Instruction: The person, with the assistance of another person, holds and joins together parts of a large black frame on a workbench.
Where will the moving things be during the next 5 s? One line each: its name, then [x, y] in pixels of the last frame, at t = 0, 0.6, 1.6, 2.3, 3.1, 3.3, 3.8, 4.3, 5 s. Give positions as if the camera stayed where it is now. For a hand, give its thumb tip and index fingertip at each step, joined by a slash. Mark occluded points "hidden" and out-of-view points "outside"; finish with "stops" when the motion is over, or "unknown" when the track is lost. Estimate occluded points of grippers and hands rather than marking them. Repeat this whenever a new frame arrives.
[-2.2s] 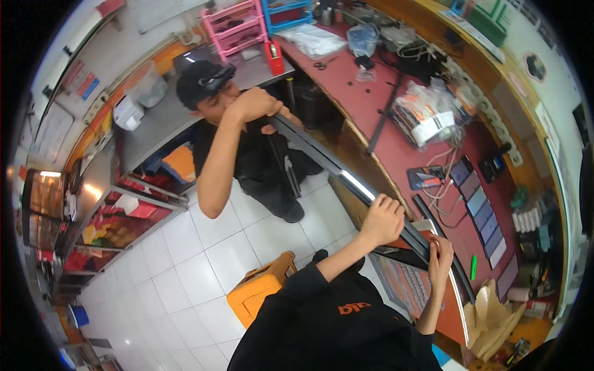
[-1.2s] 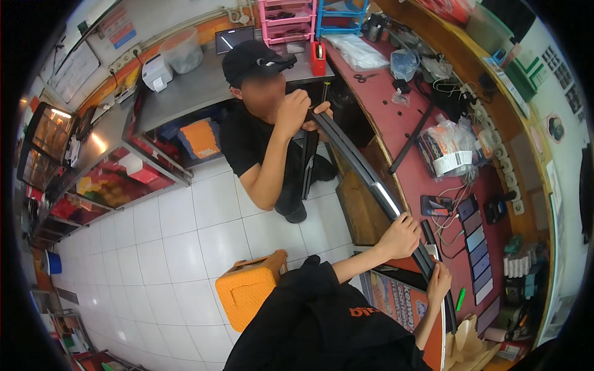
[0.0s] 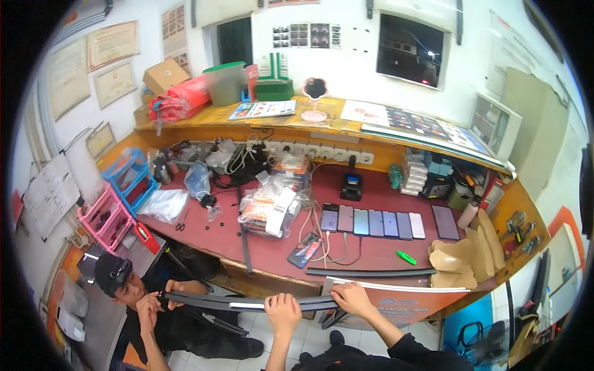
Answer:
left hand: [294, 300]/[291, 300] [300, 298]/[296, 299] [303, 295]/[297, 294] [304, 292]/[298, 290] [299, 298]/[295, 298] [295, 300]/[292, 299] [285, 303]/[284, 302] stops
right hand: [333, 294]/[332, 292] [338, 292]/[337, 291] [341, 286]/[339, 287] [343, 282]/[341, 283] [337, 290]/[336, 290] [335, 297]/[332, 291] [322, 326]/[313, 302] [321, 327]/[310, 302] [318, 324]/[307, 299]

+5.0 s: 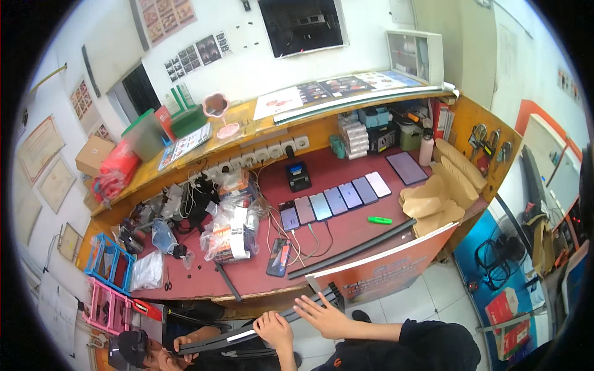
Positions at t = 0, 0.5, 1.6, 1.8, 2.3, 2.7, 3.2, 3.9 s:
right hand: [320, 324]/[296, 306] [323, 325]/[299, 311] [325, 322]/[310, 298] [325, 325]/[309, 301] [322, 322]/[307, 298] [317, 323]/[302, 299] [326, 327]/[311, 307] [337, 321]/[313, 303]

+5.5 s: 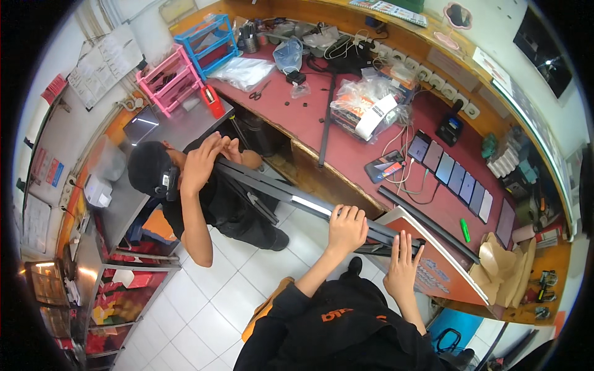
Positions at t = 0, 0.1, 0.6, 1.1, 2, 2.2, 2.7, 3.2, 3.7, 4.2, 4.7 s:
large black frame with silver handle: [314, 207] [313, 207] [313, 206] [318, 206] [311, 217] [307, 225] [305, 224] [306, 224] [306, 223] [302, 218] [307, 215]
long black bar: [327, 121] [327, 121] [327, 121] [327, 121] [327, 121] [327, 121] [327, 121] [327, 121] [327, 121] [330, 114] [400, 92]
left hand: [365, 219]/[361, 217] [364, 219]/[361, 216] [364, 220]/[360, 217] [371, 222]/[365, 219] [359, 230]/[357, 225] [354, 241]/[353, 238] [349, 247]/[344, 245] [352, 248]/[345, 247] [350, 243]/[348, 239] [351, 239]/[351, 233] [351, 229]/[351, 226]
right hand: [394, 268]/[400, 236] [393, 269]/[398, 236] [408, 266]/[405, 231] [417, 269]/[426, 237] [427, 246]/[432, 211] [418, 212]/[418, 188] [397, 185]/[394, 171] [393, 179]/[394, 166] [326, 162]/[317, 152] [314, 151]/[314, 149] [410, 96]/[415, 80]

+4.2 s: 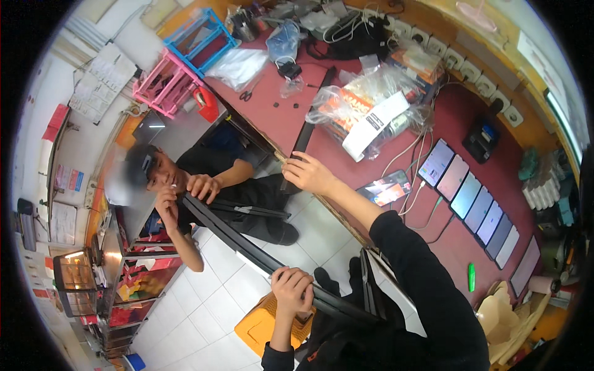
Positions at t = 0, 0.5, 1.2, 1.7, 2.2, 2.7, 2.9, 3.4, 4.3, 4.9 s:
large black frame with silver handle: [258, 259] [265, 256] [265, 251] [264, 248] [263, 250] [264, 246] [264, 251] [260, 256] [283, 238] [300, 235]
long black bar: [308, 128] [377, 117] [556, 241] [557, 254] hidden [555, 314] [528, 322] [524, 265] outside outside
left hand: [311, 285]/[311, 280] [314, 274]/[314, 272] [310, 267]/[309, 265] [310, 265]/[308, 263] [310, 264]/[307, 262] [311, 262]/[308, 260] [311, 266]/[308, 264] [304, 271]/[302, 268] [332, 263]/[329, 256] [340, 268]/[334, 261]
right hand: [289, 174]/[288, 172] [385, 130]/[386, 107] unknown

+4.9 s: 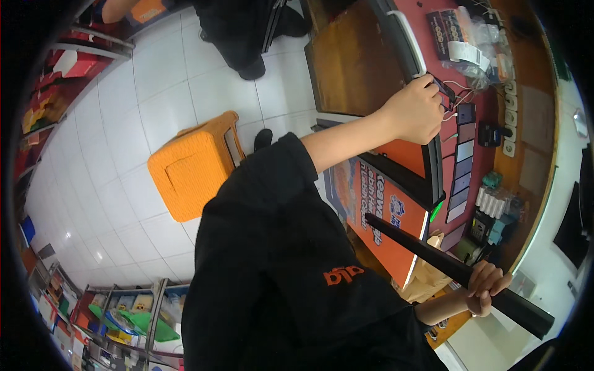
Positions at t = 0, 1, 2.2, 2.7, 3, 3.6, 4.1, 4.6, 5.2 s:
large black frame with silver handle: [410, 61] [404, 59] [398, 55] [397, 58] [396, 58] [391, 58] [383, 56] [374, 81] [363, 68]
long black bar: [457, 271] [438, 248] [448, 189] [431, 159] [433, 161] [441, 204] [457, 319] [358, 259] [377, 282]
left hand: [434, 121]/[426, 110] [432, 126]/[426, 113] [430, 125]/[423, 112] [424, 128]/[418, 116] [424, 132]/[417, 117] [423, 131]/[419, 119] [406, 110]/[404, 101] [397, 78]/[378, 66] [391, 64]/[365, 48]
right hand: [485, 295]/[494, 289] [515, 247]/[509, 258] [474, 214]/[472, 217] [459, 188]/[455, 194] [457, 185]/[456, 187] [508, 252]/[504, 251] [431, 320]/[427, 318] [352, 256]/[359, 257] [387, 265]/[383, 271]

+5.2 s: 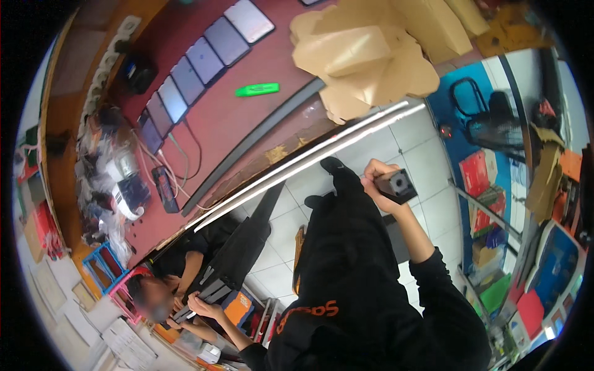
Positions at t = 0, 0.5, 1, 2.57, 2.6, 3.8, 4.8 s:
large black frame with silver handle: [204, 295] [196, 304] [198, 297] [202, 295] [201, 295] [198, 281] [194, 278]
long black bar: [394, 185] [226, 306] [150, 182] [162, 188] stops
left hand: [193, 299]/[197, 296] [206, 289]/[208, 287] [214, 279]/[212, 279] [217, 277]/[214, 276] [216, 276]/[213, 275] [207, 269]/[205, 269] [205, 265]/[203, 266]
right hand: [359, 177]/[371, 181] [471, 206]/[455, 167] [172, 111]/[167, 117] [229, 271]/[213, 259] [239, 281]/[220, 271] [241, 262]/[220, 249] [235, 262]/[215, 251]

